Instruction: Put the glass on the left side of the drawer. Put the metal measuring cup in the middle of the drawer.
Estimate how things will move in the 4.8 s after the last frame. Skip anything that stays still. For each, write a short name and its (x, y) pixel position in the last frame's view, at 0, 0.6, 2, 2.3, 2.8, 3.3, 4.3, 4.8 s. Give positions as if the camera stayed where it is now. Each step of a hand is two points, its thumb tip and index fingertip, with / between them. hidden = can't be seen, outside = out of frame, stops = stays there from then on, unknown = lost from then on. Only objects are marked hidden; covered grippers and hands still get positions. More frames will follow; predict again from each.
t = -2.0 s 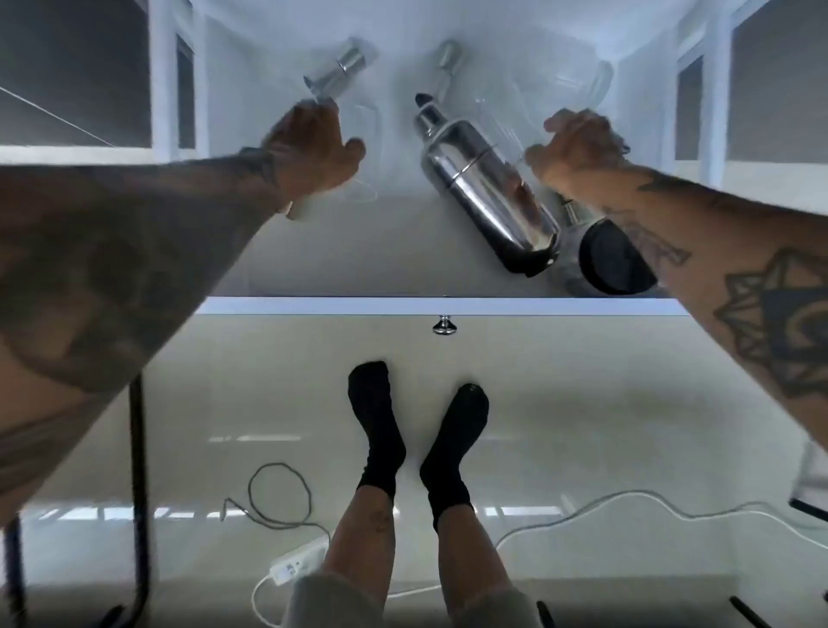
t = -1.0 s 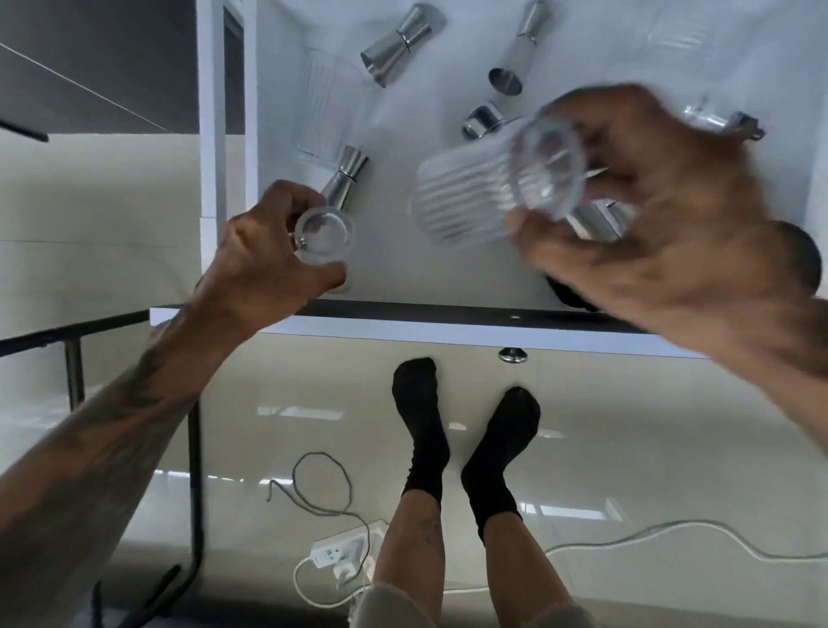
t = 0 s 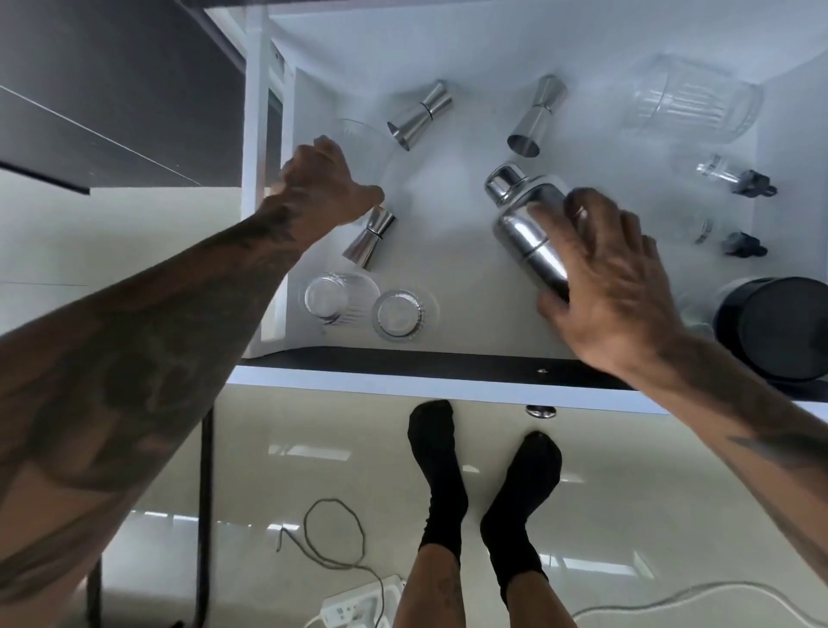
ribbed clear glass: (358, 151) (322, 140) (351, 234) (344, 235) (343, 241) (334, 247) stops
ribbed clear glass: (696, 101) (696, 101) (706, 91) (805, 55) (424, 240) (404, 245) stops
steel jigger: (420, 115) (420, 115) (420, 115) (420, 115) (420, 115) (420, 115) (461, 159) (451, 176)
steel jigger: (370, 237) (365, 243) (455, 169) (455, 169) (455, 169) (455, 169) (520, 223) (527, 209)
steel cocktail shaker: (550, 243) (612, 215) stops
left hand: (382, 190)/(321, 156) (335, 180)/(276, 117) (376, 262)/(356, 205) (365, 265)/(345, 196) (359, 267)/(339, 207) (336, 182)/(332, 146) (467, 174)/(457, 142) (451, 205)/(442, 148)
right hand: (542, 297)/(547, 206) (392, 248)/(356, 220) (701, 141)/(749, 59) (703, 165)/(788, 58) (426, 268)/(396, 205) (492, 176)/(468, 121) (538, 239)/(500, 197) (583, 256)/(636, 175)

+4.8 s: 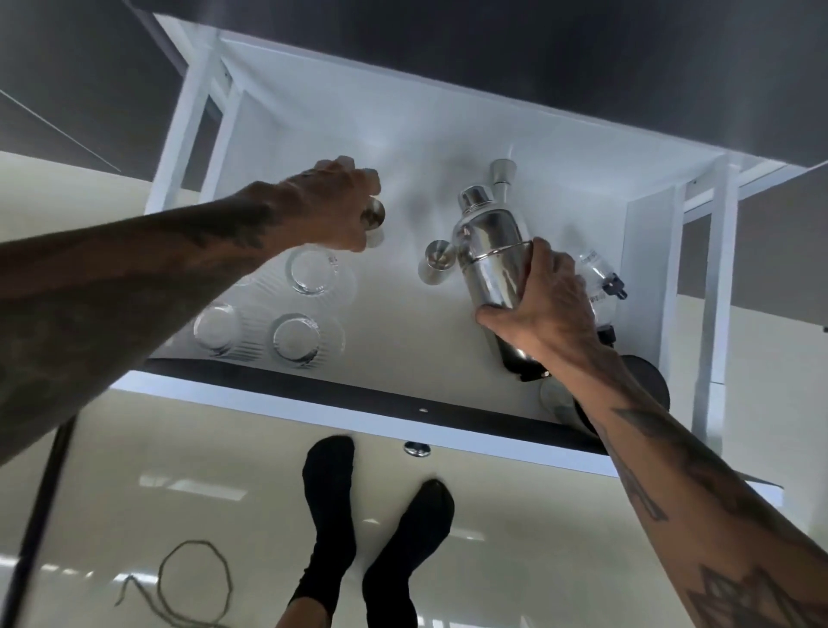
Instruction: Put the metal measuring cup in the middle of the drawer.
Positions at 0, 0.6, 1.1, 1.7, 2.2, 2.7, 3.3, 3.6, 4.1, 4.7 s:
steel jigger: (373, 218) (371, 221) (371, 221) (371, 221) (371, 221) (371, 221) (371, 221) (394, 224) (424, 228) (454, 270)
steel jigger: (437, 260) (437, 260) (437, 260) (437, 260) (437, 260) (437, 260) (469, 305) (453, 313) stops
steel jigger: (559, 283) (559, 283) (559, 283) (574, 256) (502, 279) (421, 299) (424, 302) stops
steel cocktail shaker: (499, 278) (506, 279) (435, 360) (467, 370) (468, 368) (457, 370) stops
left hand: (370, 243)/(371, 192) (519, 138)/(498, 121) (413, 348)/(423, 329) (407, 362)/(415, 345) (416, 366)/(415, 338) (437, 311)/(427, 278) (446, 324)/(416, 305) (426, 280)/(408, 250) (445, 262)/(429, 247) (519, 338)/(498, 319)
right hand: (479, 311)/(529, 250) (501, 359)/(541, 253) (465, 408)/(443, 316) (565, 270)/(577, 258) (505, 304)/(496, 264) (466, 294)/(463, 253) (452, 315)/(446, 282) (457, 318)/(457, 273) (529, 257)/(522, 247) (527, 194)/(554, 173)

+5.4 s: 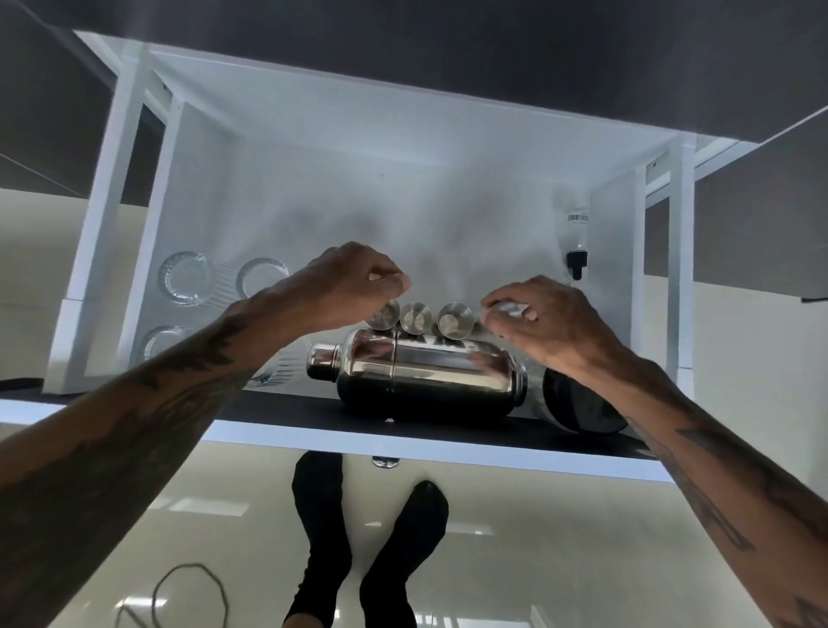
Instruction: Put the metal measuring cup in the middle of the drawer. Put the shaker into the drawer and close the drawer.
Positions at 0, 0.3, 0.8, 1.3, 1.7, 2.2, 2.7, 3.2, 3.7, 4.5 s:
steel jigger: (505, 312) (495, 326) stops
clear dropper bottle with black cap: (562, 301) (564, 297) (568, 290) (442, 188) (417, 277) (430, 282) (430, 285) (425, 303) stops
clear dropper bottle with black cap: (577, 242) (577, 242) (577, 242) (543, 249) (518, 254) (490, 259) (463, 291) (465, 308) stops
white drawer with dark front: (395, 265) (395, 265) (395, 265) (395, 265) (395, 265) (395, 265) (395, 265) (395, 265) (411, 274) (395, 248)
left hand: (407, 277)/(411, 288) (403, 280)/(406, 293) (470, 231)/(477, 237) (457, 195)/(451, 212) (408, 288)/(411, 257) (437, 289)/(434, 274) (436, 295)/(431, 271) (376, 326)/(380, 301) (388, 413)/(377, 365) (357, 409)/(337, 341)
right hand: (483, 312)/(481, 301) (499, 283)/(492, 302) (563, 298)/(583, 280) (489, 229)/(501, 191) (552, 261)/(555, 226) (470, 245)/(473, 264) (449, 269)/(458, 292) (502, 291)/(499, 277) (428, 392)/(447, 341) (380, 407)/(422, 337)

